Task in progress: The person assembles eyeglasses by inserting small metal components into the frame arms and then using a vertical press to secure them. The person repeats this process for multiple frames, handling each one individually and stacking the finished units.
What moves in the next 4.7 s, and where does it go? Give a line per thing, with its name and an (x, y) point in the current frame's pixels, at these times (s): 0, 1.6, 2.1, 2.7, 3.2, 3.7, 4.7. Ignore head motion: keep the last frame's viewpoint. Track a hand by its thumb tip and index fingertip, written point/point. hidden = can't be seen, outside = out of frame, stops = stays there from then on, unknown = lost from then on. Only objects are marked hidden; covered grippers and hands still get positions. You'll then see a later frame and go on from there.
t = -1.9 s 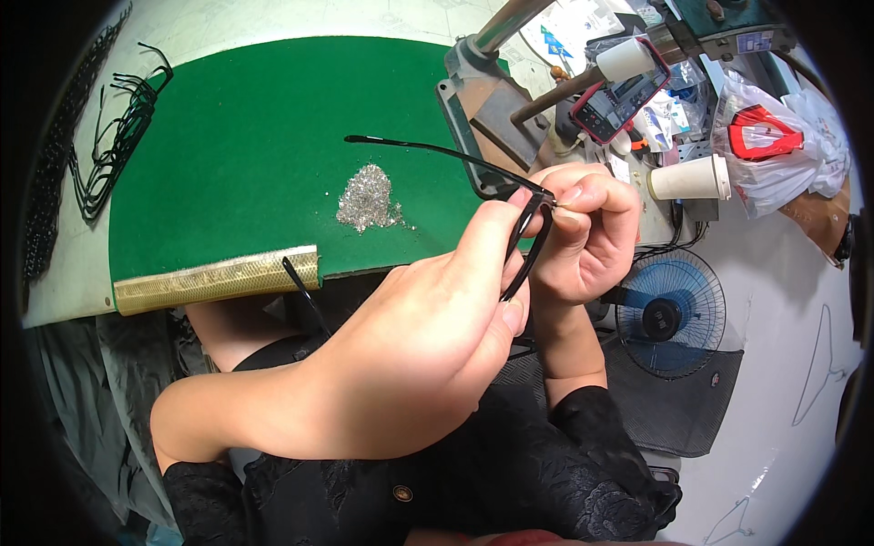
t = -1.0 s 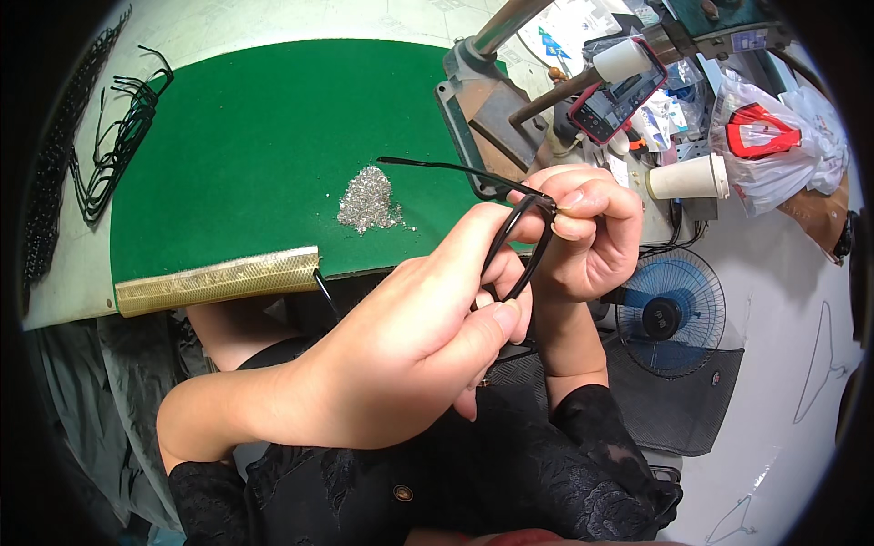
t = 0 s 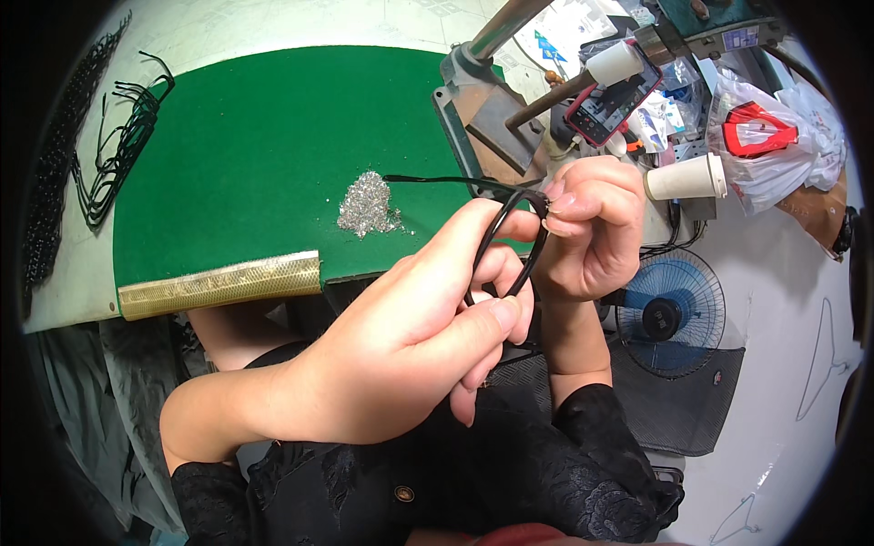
black eyeglass frame: (512, 246) (523, 193) (592, 118) (609, 142) (621, 115) (592, 61) (235, 183)
left hand: (525, 301)/(536, 232) (564, 209)/(556, 168) (633, 70)/(606, 46) (636, 84)/(627, 69) (646, 100)/(627, 86) (623, 40)/(612, 27) (143, 202)/(174, 146)
right hand: (542, 192)/(557, 198) (559, 137)/(580, 138) (621, 157)/(629, 154) unknown

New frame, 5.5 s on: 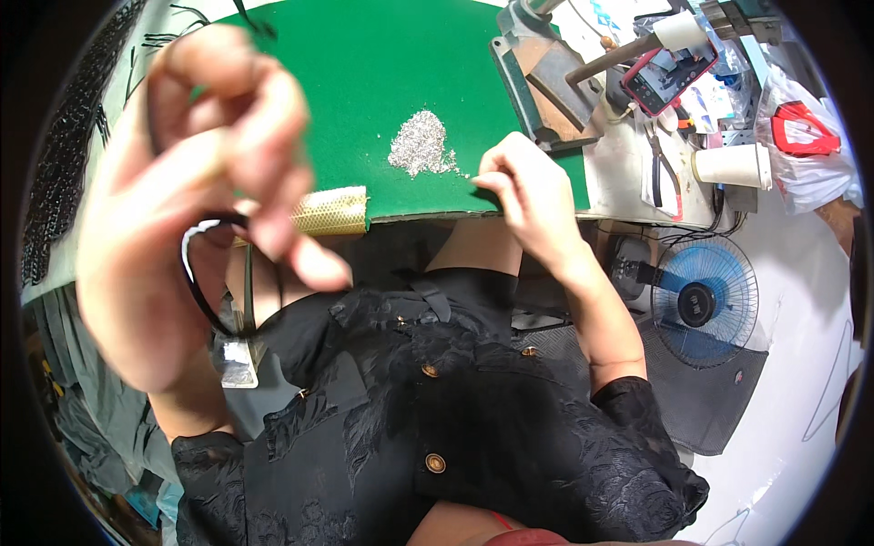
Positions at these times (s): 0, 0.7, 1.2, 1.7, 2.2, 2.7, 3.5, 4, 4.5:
black eyeglass frame: (218, 253) (563, 207) (563, 202) (577, 208) (573, 198) (571, 199) (559, 195) stops
left hand: (230, 105)/(304, 39) (560, 281)/(571, 208) (559, 269)/(558, 208) (594, 280)/(597, 216) (585, 270)/(590, 207) unknown
right hand: (479, 176)/(490, 175) (587, 157)/(596, 151) (590, 149)/(588, 154) (631, 161)/(612, 157) (613, 144)/(604, 147) (613, 144)/(601, 144) (631, 251)/(609, 115) (624, 221)/(592, 100) (602, 259)/(602, 123)

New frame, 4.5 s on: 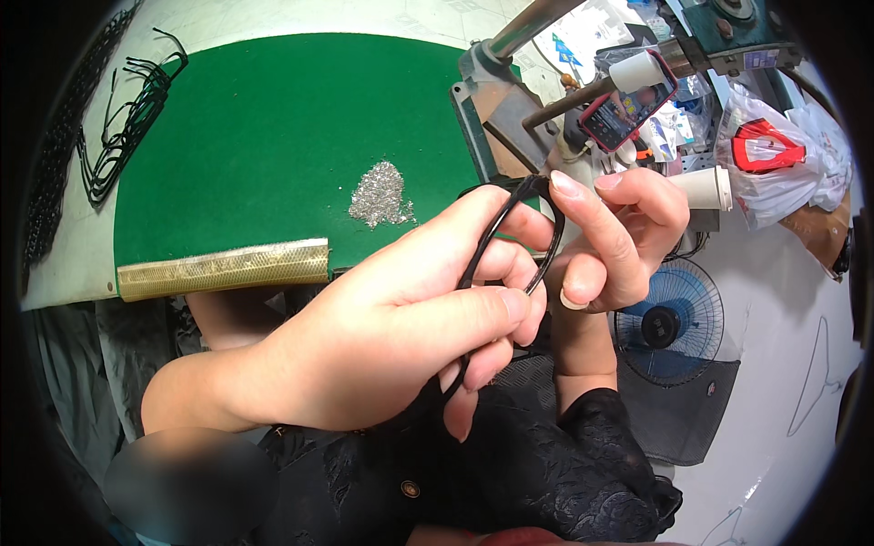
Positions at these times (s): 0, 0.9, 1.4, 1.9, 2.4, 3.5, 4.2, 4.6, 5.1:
black eyeglass frame: (503, 253) (504, 245) (500, 247) (498, 247) (496, 244) (500, 237) (594, 104) (626, 131) (641, 150)
left hand: (540, 293)/(539, 247) (539, 284)/(544, 242) (534, 283)/(540, 239) (529, 285)/(535, 239) (520, 277)/(527, 233) (529, 271)/(534, 227) (641, 64)/(627, 66) (664, 87)/(658, 92) (672, 105)/(667, 110)
right hand: (546, 310)/(550, 183) (564, 308)/(549, 169) (583, 309)/(546, 164) (531, 300)/(541, 172) (526, 296)/(534, 173) (557, 299)/(556, 163) (626, 228)/(612, 185) (650, 229)/(633, 193) (806, 185)/(810, 167)

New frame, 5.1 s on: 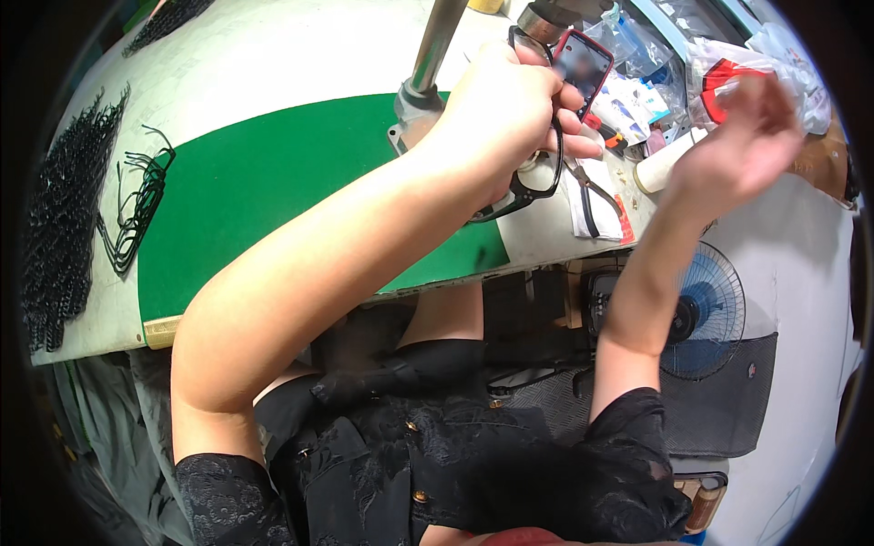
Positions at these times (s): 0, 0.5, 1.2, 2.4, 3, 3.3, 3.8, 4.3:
black eyeglass frame: (544, 136) (526, 122) (445, 121) (127, 293) (152, 264) hidden hidden hidden
small stack of black eyeglass frames: (138, 207) (138, 207) (138, 207) (138, 207) (137, 219) (151, 212) (204, 163) (178, 191)
metal press lever: (736, 9) (736, 35) hidden hidden hidden hidden hidden hidden
left hand: (556, 76)/(554, 84) (549, 87)/(533, 87) (475, 178)/(464, 159) (96, 305)/(93, 295) (156, 311)/(152, 317) (150, 332)/(148, 324) (129, 402)/(126, 394) (113, 333)/(107, 303)
right hand: (748, 89)/(750, 68) (807, 111)/(783, 97) (646, 123)/(623, 59) (163, 327)/(151, 306) (168, 229)/(137, 183) (171, 240)/(157, 211) (196, 198)/(204, 163) (170, 224)/(177, 199)

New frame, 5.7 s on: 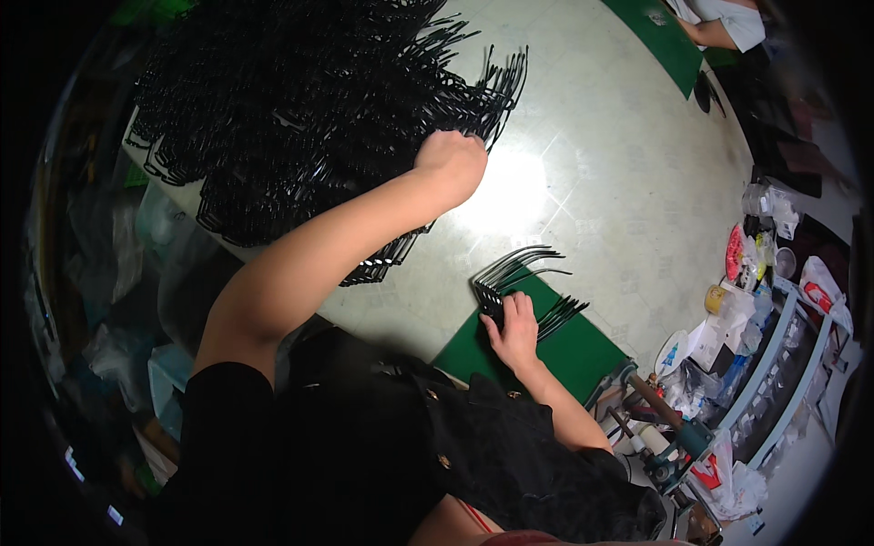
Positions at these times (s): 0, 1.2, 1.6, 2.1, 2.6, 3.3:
small stack of black eyeglass frames: (519, 293) (516, 123) (562, 146) (543, 272) (535, 274) (532, 273)
left hand: (459, 164)/(468, 135) (505, 206)/(503, 186) (270, 259)/(274, 243) (277, 249)/(285, 226) (285, 208)/(298, 179) (320, 128)/(338, 103)
right hand: (488, 316)/(504, 301) (509, 142)/(522, 129) (540, 162)/(557, 156) (522, 266)/(546, 255) (515, 272)/(539, 266) (509, 279)/(533, 270)

